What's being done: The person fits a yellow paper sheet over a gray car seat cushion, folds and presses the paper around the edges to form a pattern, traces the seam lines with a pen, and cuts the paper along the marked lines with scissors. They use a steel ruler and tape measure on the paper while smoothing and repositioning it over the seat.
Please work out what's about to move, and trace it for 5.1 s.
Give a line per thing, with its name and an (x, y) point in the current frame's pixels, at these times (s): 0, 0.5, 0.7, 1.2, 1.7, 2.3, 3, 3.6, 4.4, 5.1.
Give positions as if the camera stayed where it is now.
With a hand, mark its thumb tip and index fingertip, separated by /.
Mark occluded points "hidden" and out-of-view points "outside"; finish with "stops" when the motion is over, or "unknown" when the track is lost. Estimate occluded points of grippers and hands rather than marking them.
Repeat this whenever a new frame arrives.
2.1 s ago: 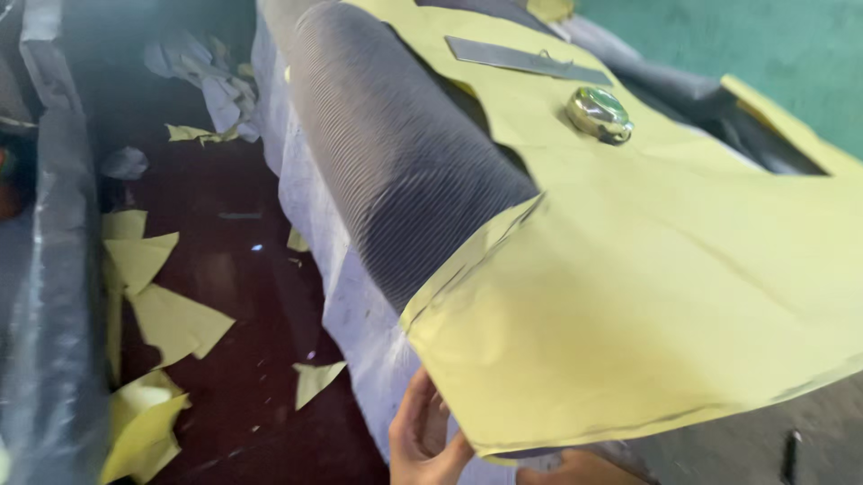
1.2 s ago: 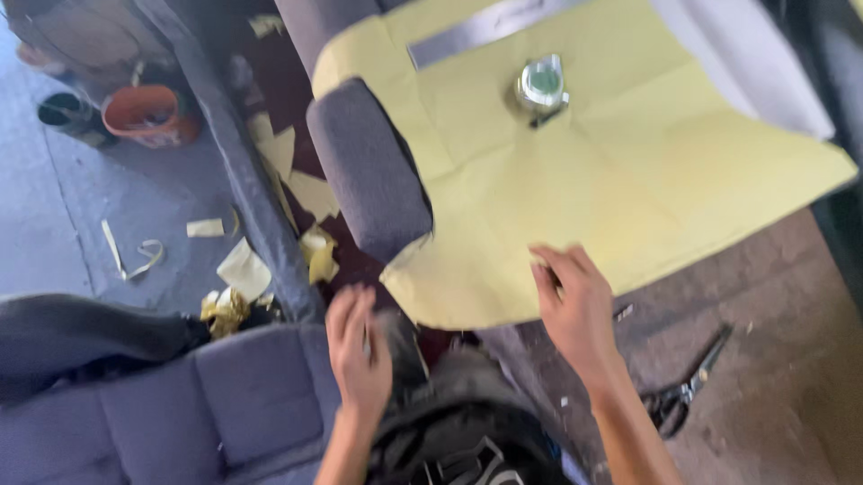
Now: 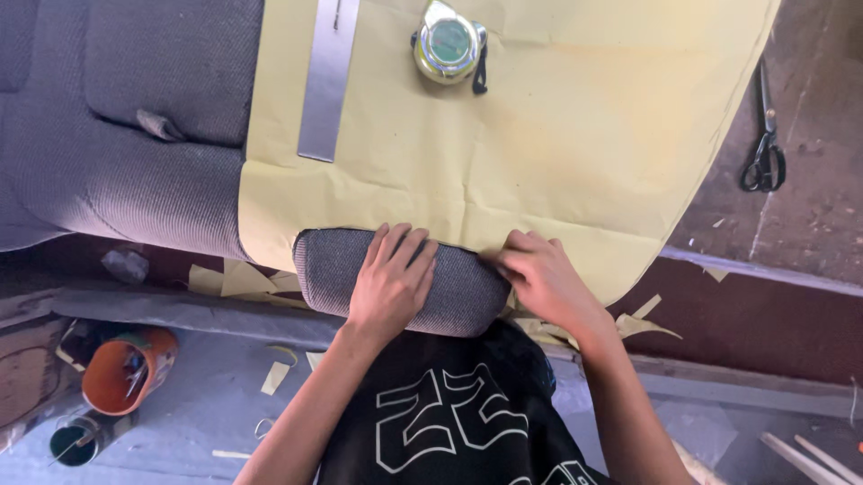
large yellow paper pattern sheet: (512, 135) (508, 144) (496, 147) (485, 148) (488, 155) (487, 166) (430, 135) (450, 139) (465, 111) (465, 115)
left hand: (431, 267)/(431, 243) (411, 270)/(424, 242) (310, 242)/(336, 212) (290, 256)/(303, 215) (294, 270)/(301, 232) (287, 245)/(305, 226) (462, 242)/(500, 249) (471, 265)/(506, 283) (466, 252)/(503, 285) (485, 279)/(510, 303)
right hand: (502, 269)/(482, 252) (479, 256)/(462, 231) (483, 258)/(467, 236) (365, 225)/(345, 190) (392, 241)/(387, 216) (437, 268)/(447, 246) (498, 321)/(513, 289) (526, 349)/(546, 340) (481, 302)/(477, 281) (490, 312)/(475, 286)

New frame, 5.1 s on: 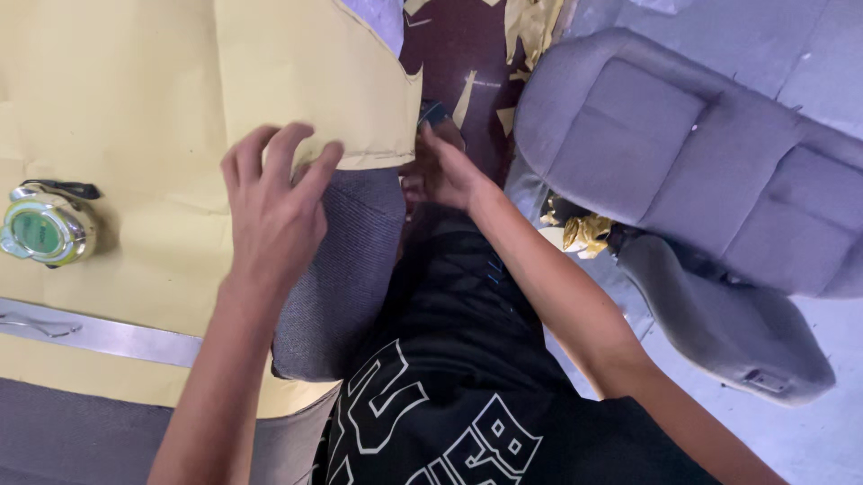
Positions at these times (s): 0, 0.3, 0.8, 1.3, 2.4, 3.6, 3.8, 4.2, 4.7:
large yellow paper pattern sheet: (148, 175) (163, 158) (175, 153) (159, 146) (132, 118) (123, 70) (123, 70) (123, 70) (145, 100)
left hand: (308, 181)/(338, 150) (332, 143)/(369, 129) (330, 148)/(380, 138) (353, 155)/(372, 146) (426, 213)/(447, 174) (450, 103)/(449, 120) (437, 90)/(436, 99) (369, 78)/(363, 93) (344, 68)/(332, 86)
right hand: (426, 126)/(398, 141) (447, 117)/(438, 114) (418, 138)/(416, 135) (393, 130)/(392, 134) (410, 122)/(385, 122) outside outside outside outside

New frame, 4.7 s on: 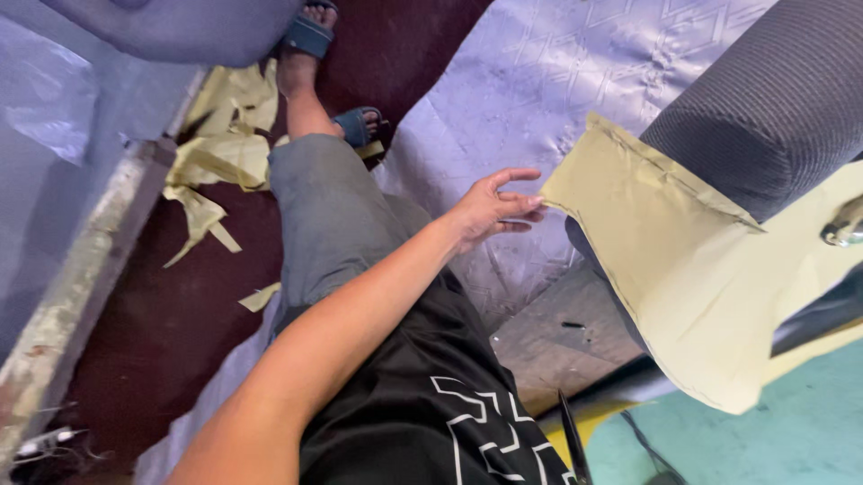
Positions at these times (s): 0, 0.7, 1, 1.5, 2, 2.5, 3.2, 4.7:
large yellow paper pattern sheet: (715, 269) (730, 255) (719, 245) (711, 245) (706, 244) (694, 225) (710, 236) (745, 257)
black-handled scissors: (573, 442) (679, 331) (681, 329) (657, 305) (661, 273) (632, 246) (707, 402) (554, 335)
left hand: (534, 199)/(537, 176) (535, 192)/(535, 165) (532, 190)/(532, 164) (526, 189)/(527, 163) (516, 190)/(517, 158) (504, 185)/(503, 149) (548, 170)/(551, 150) (544, 193)/(560, 186)
right hand: (592, 426)/(585, 404) (730, 389)/(709, 380) (734, 386)/(707, 370) (701, 360)/(683, 348) (723, 325)/(699, 305) (678, 289)/(667, 273) (722, 424)/(712, 401) (519, 363)/(527, 362)

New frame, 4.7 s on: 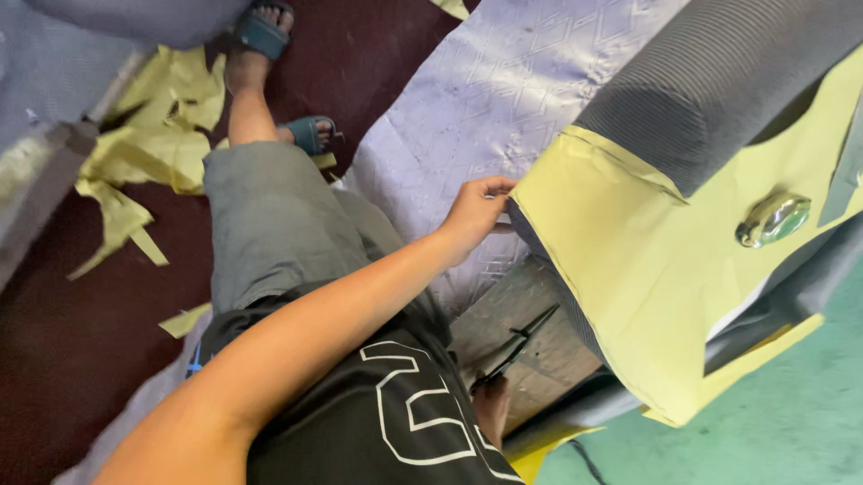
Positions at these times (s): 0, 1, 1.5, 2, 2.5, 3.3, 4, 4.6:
large yellow paper pattern sheet: (688, 256) (690, 283) (665, 270) (674, 252) (677, 262) (785, 267) (861, 238) (784, 211)
left hand: (510, 196)/(525, 191) (493, 192)/(512, 187) (469, 165)/(481, 169) (439, 151)/(451, 145) (725, 85)/(799, 66) (743, 157)/(762, 153) outside outside
right hand: (477, 383)/(485, 382) (600, 334)/(631, 319) (652, 384)/(669, 385) (659, 397)/(674, 402) (658, 399)/(669, 397) (747, 183)/(770, 183) (820, 115)/(835, 115) (772, 81)/(770, 116)

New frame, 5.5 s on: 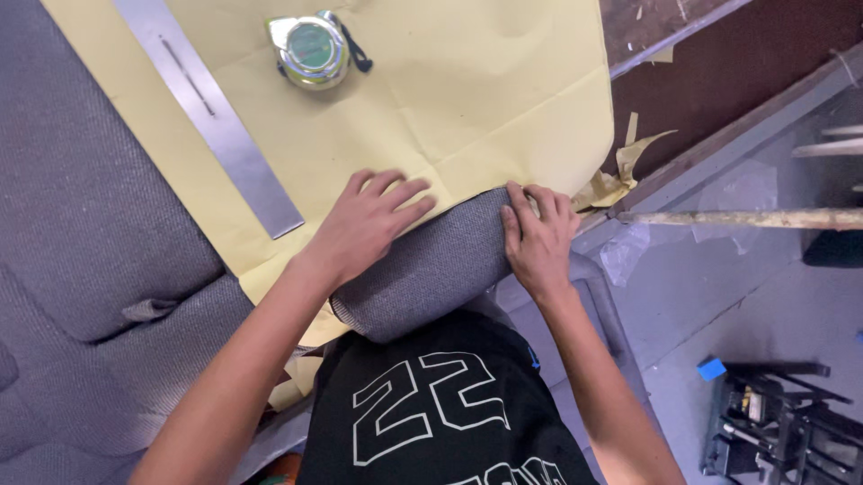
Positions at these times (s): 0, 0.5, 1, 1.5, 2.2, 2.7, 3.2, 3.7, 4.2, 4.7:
large yellow paper pattern sheet: (364, 108) (376, 109) (380, 94) (377, 56) (377, 23) (369, 26) (360, 6) (338, 2) (358, 37) (358, 37)
left hand: (389, 231)/(427, 204) (449, 211)/(498, 192) (458, 208)/(512, 191) (479, 158)/(507, 125) outside outside outside outside outside outside
right hand: (505, 210)/(511, 183) (512, 220)/(520, 197) (546, 216)/(558, 194) (519, 204)/(532, 169) (519, 210)/(527, 175) (534, 203)/(526, 167) outside outside unknown

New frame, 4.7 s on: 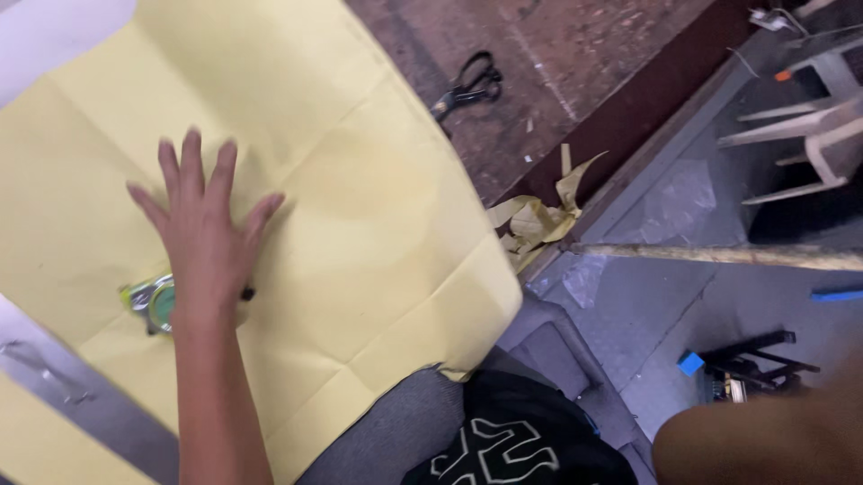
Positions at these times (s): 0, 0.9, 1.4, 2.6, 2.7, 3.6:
large yellow paper pattern sheet: (243, 242) (243, 242) (243, 242) (167, 234) (164, 236) (224, 241)
black and silver pen: hidden (479, 166) (516, 165) (215, 53) (201, 131) (162, 21)
left hand: (283, 205)/(235, 152) (352, 252)/(310, 212) (230, 115)/(193, 75) (231, 109)/(186, 62) (226, 118)/(184, 63) (242, 100)/(187, 51)

